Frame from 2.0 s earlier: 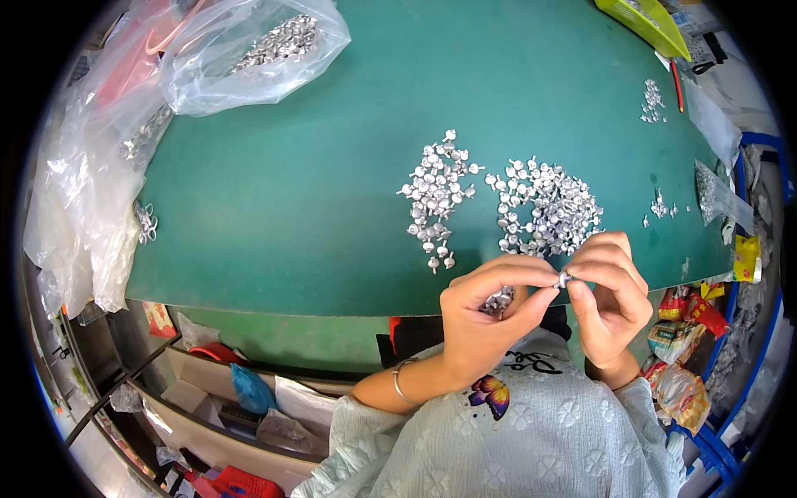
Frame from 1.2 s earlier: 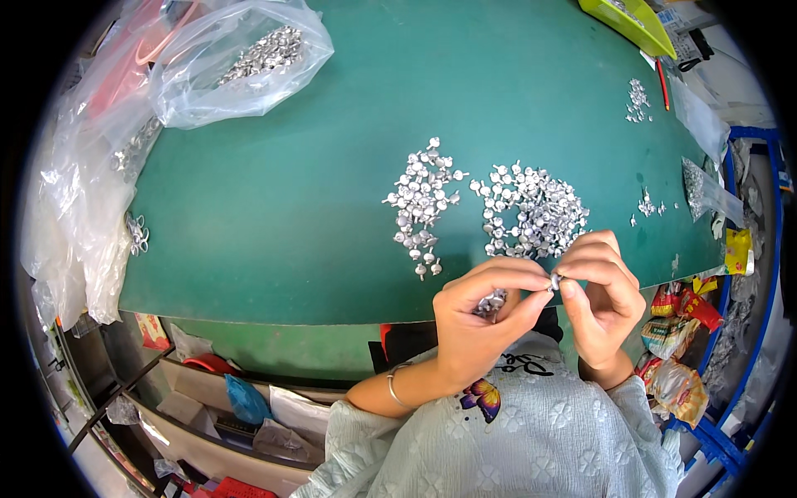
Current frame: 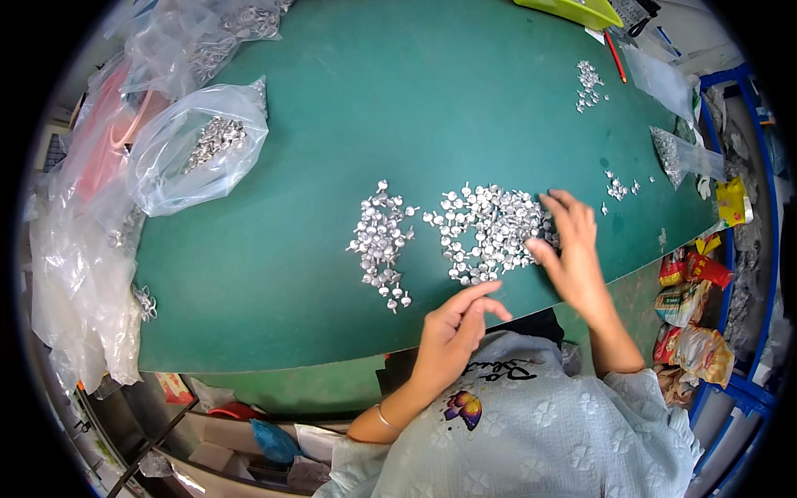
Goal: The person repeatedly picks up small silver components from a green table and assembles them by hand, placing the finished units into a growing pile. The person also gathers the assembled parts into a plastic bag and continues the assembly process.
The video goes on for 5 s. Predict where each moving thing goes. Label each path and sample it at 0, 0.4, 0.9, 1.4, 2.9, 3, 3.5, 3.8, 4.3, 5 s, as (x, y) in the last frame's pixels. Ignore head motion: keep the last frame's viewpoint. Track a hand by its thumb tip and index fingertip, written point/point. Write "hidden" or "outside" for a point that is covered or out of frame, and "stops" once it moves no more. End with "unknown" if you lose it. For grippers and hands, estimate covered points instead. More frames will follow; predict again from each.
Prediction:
handful of small silver components: hidden hidden (446, 338) (448, 317) (461, 315) (460, 314) (471, 304) (476, 307) (470, 316) (478, 323)
large pile of silver components: (493, 230) (485, 217) (475, 227) stops
small silver component: hidden hidden (515, 194) (489, 293) (496, 298) (496, 298) hidden hidden hidden hidden
small silver component: hidden (546, 228) (546, 228) (546, 228) (546, 228) (546, 228) (532, 256) (519, 291) (519, 297) (533, 306)
left hand: (482, 303)/(495, 282) (458, 312)/(472, 297) (473, 320)/(485, 300) (477, 303)/(482, 288) (491, 305)/(493, 300) (487, 304)/(489, 301) (496, 299)/(499, 281) (512, 303)/(513, 280) (509, 307)/(512, 291) (525, 313)/(526, 296)
right hand: (530, 244)/(549, 198) (447, 264)/(443, 224) (526, 199)/(525, 190) (496, 299)/(494, 286) (522, 293)/(527, 283) (531, 282)/(536, 272) (537, 263)/(537, 252) (525, 297)/(525, 284) (524, 302)/(526, 289) (533, 311)/(541, 300)

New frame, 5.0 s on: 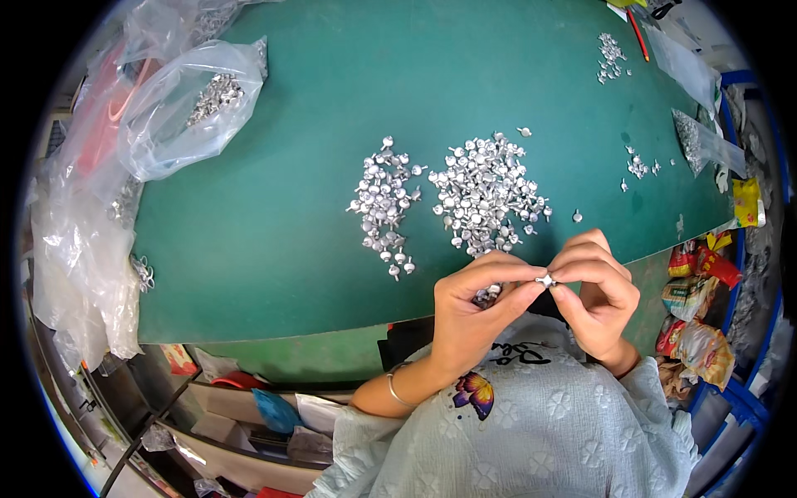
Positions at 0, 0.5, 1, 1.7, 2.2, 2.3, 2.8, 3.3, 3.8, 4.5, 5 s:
small silver component: (547, 280) (615, 177) hidden hidden hidden hidden hidden hidden hidden hidden hidden
small silver component: (577, 217) (577, 217) (577, 220) (559, 273) (556, 273) (570, 235) hidden hidden hidden hidden hidden
left hand: (537, 288)/(539, 269) (520, 275)/(525, 255) (500, 257)/(519, 248) (542, 279)/(547, 262) (534, 276)/(539, 262) (518, 270)/(522, 252) (480, 242)/(488, 227) (478, 254)/(488, 242) (496, 260)/(506, 248) (502, 260)/(514, 252) (505, 263)/(515, 255)
right hand: (546, 287)/(555, 275) (621, 189)/(623, 187) (572, 227)/(578, 212) (560, 267)/(557, 258) (554, 275)/(560, 265) (570, 240)/(576, 236) (559, 209)/(576, 188) (556, 216)/(560, 211) (557, 216)/(560, 201) (545, 217)/(548, 206) (547, 214)/(550, 203)

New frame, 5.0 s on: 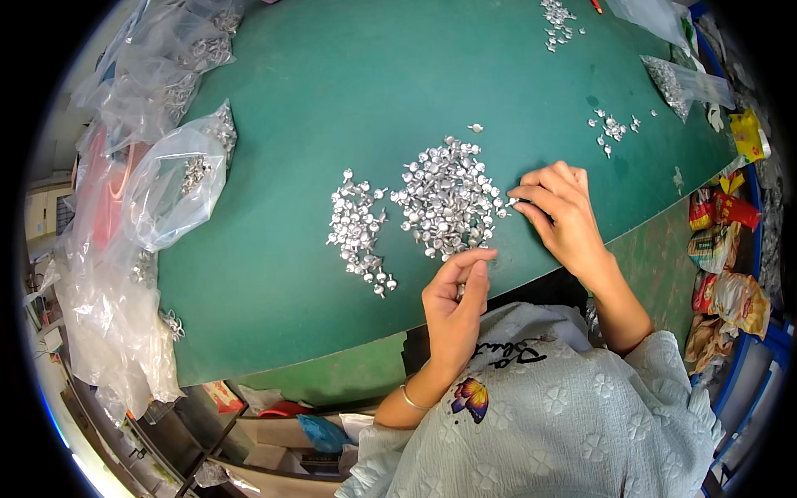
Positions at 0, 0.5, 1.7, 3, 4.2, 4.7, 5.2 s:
handful of small silver components: (462, 290) (476, 290) (478, 288) (491, 289) stops
small silver component: (512, 200) (517, 252) hidden hidden hidden hidden hidden
small silver component: hidden hidden (534, 190) (539, 262) (561, 199) hidden hidden
left hand: (481, 264)/(492, 253) (514, 273)/(506, 250) (504, 270)/(507, 257) (529, 271)/(528, 258) stops
right hand: (521, 204)/(520, 192) (526, 257)/(529, 245) (544, 191)/(543, 185) (543, 272)/(548, 257) (571, 210)/(574, 201) (549, 209)/(554, 199) (551, 222)/(554, 213)

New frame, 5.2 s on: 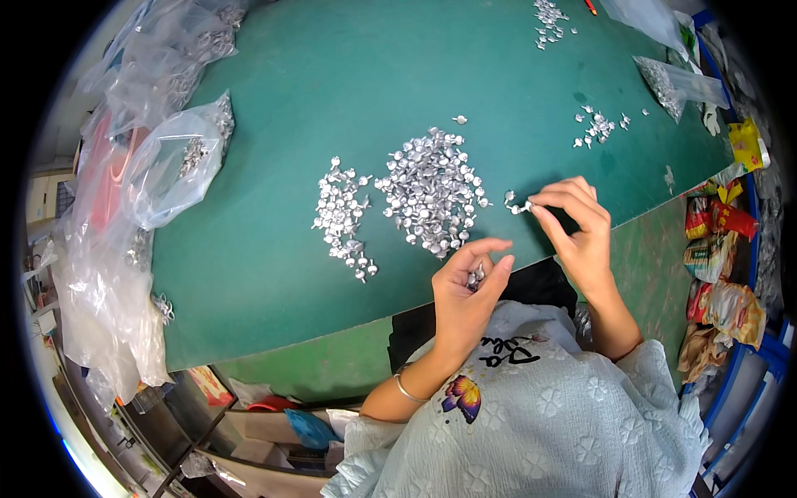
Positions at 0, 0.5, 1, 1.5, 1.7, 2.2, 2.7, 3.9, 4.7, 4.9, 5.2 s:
handful of small silver components: (476, 278) (478, 281) (484, 277) (471, 264) (476, 272) (475, 279) (483, 269) (468, 277) (467, 288) (462, 289) (454, 290)
small silver component: (527, 205) (527, 256) (518, 267) hidden hidden hidden hidden hidden hidden hidden hidden
small silver component: (514, 209) (514, 209) (514, 209) (516, 229) (517, 250) (524, 260) (516, 267) hidden hidden hidden hidden
small silver component: (509, 195) (509, 195) (509, 195) (509, 195) (509, 195) (509, 195) (509, 195) (516, 255) (566, 142) hidden hidden
left hand: (511, 261)/(509, 243) (520, 264)/(517, 251) (504, 264)/(501, 268) (492, 251)/(498, 243) (513, 261)/(511, 244) (514, 269)/(517, 256) (502, 268)/(504, 269) (508, 265)/(507, 253) (491, 270)/(499, 257) (473, 272)/(477, 253) (466, 272)/(469, 251)
right hand: (535, 213)/(538, 204) (537, 265)/(539, 251) (525, 266)/(530, 253) (525, 234)/(529, 223) (530, 254)/(531, 242) (530, 265)/(535, 253) (525, 250)/(525, 242) (521, 261)/(520, 246) (575, 148)/(577, 143) (558, 157)/(565, 145) (476, 224)/(472, 211)

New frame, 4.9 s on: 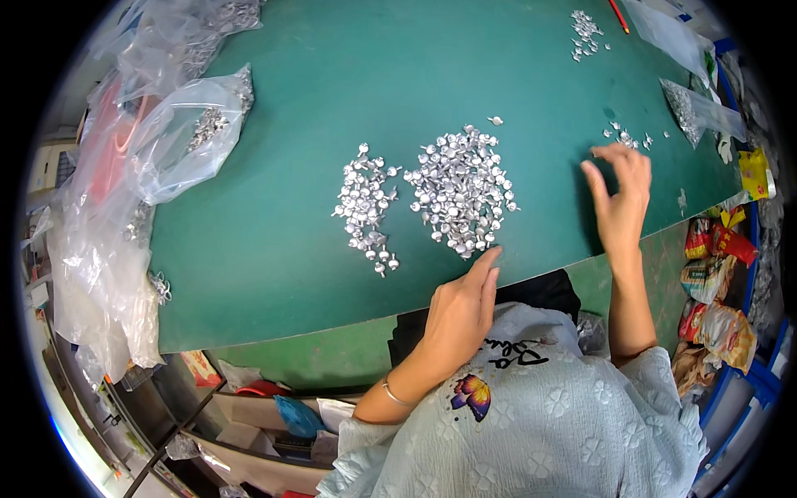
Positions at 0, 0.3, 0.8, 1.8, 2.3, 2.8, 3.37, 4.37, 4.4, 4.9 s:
handful of small silver components: (483, 291) (476, 291) (463, 292) (475, 294) (465, 299) hidden hidden hidden hidden hidden
large pile of silver components: (461, 189) (461, 189) (461, 189) (461, 189) (461, 189) (463, 185) (469, 181) (480, 186) stops
small silver component: hidden (487, 222) (511, 262) (519, 271) (596, 151) hidden hidden hidden hidden hidden
left hand: (494, 274)/(498, 256) (488, 274)/(493, 253) (505, 276)/(501, 255) (514, 282)/(511, 266) (495, 287)/(490, 264) (416, 249)/(418, 236) (459, 249)/(458, 237) (462, 240)/(461, 212) (458, 238)/(457, 209) (468, 247)/(473, 223)
right hand: (586, 169)/(594, 159) (502, 227)/(500, 214) (515, 263)/(519, 253) (523, 271)/(528, 260) (587, 168)/(593, 151) (494, 216)/(481, 188) (495, 236)/(467, 197) (528, 207)/(516, 185) (530, 212)/(520, 191) (504, 169)/(501, 158)

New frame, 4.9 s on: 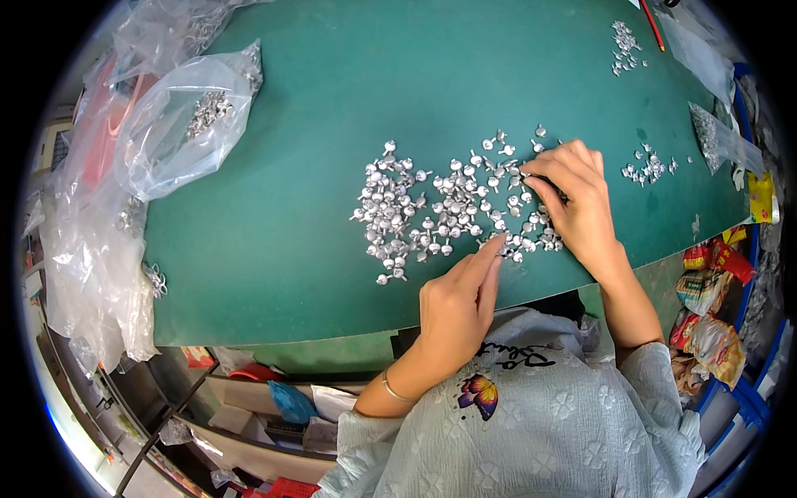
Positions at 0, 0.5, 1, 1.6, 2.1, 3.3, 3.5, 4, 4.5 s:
handful of small silver components: hidden (486, 280) (497, 294) (497, 310) (501, 312) (498, 288) (497, 285) (493, 268) (505, 281)
small silver component: (523, 174) (540, 261) (550, 283) (561, 296) (563, 297) hidden hidden hidden hidden
small silver component: hidden hidden hidden hidden hidden hidden (560, 157) (558, 190) (566, 262)
left hand: (493, 262)/(500, 237) (530, 271)/(534, 252) (542, 290)/(548, 275) (549, 302)/(550, 288) (548, 303)/(551, 284) (532, 273)/(537, 259) (531, 270)/(535, 257) (530, 253)/(529, 232) (553, 270)/(554, 246)
right hand: (534, 182)/(534, 171) (548, 272)/(547, 264) (559, 299)/(558, 289) (563, 300)/(568, 290) (564, 295)/(567, 286) (561, 155)/(563, 149) (570, 156)/(571, 146) (563, 195)/(562, 181) (565, 276)/(573, 255)

